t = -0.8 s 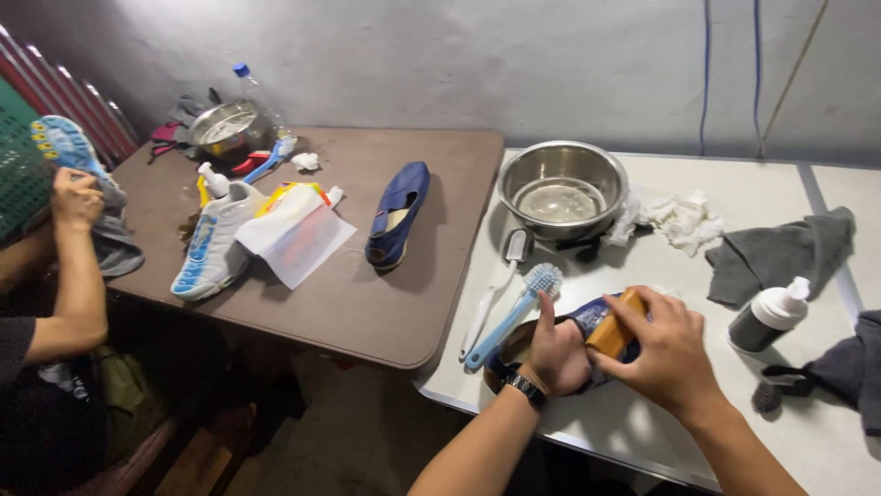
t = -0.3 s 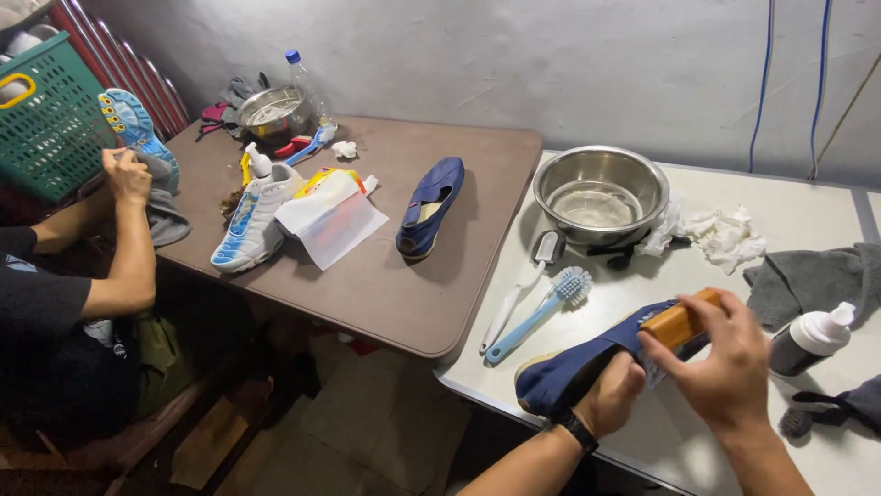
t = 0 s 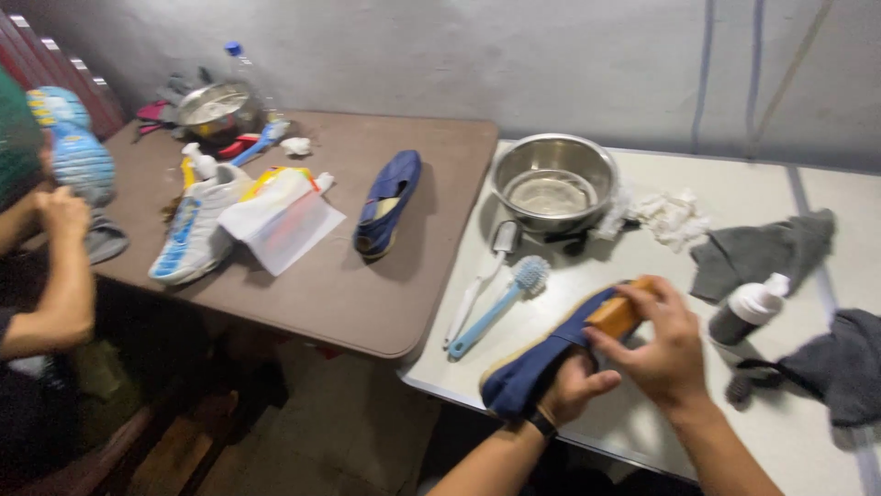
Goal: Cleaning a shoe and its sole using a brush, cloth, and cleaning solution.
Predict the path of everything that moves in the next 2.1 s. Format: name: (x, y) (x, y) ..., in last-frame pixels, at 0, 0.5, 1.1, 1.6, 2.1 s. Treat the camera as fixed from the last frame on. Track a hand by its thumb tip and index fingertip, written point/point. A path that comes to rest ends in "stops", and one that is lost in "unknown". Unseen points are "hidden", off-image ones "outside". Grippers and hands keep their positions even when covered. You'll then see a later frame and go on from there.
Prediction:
wooden scrub brush: (619, 310) (653, 284) (612, 290) (573, 311) (589, 298)
left hand: (617, 370)/(616, 305) (656, 401)/(632, 332) (628, 369)/(606, 330) (619, 346)/(602, 326) (647, 402)/(622, 342)
right hand: (597, 329)/(629, 289) (598, 316)/(635, 273) (563, 324)/(597, 282) (542, 350)/(561, 297) (554, 319)/(586, 270)

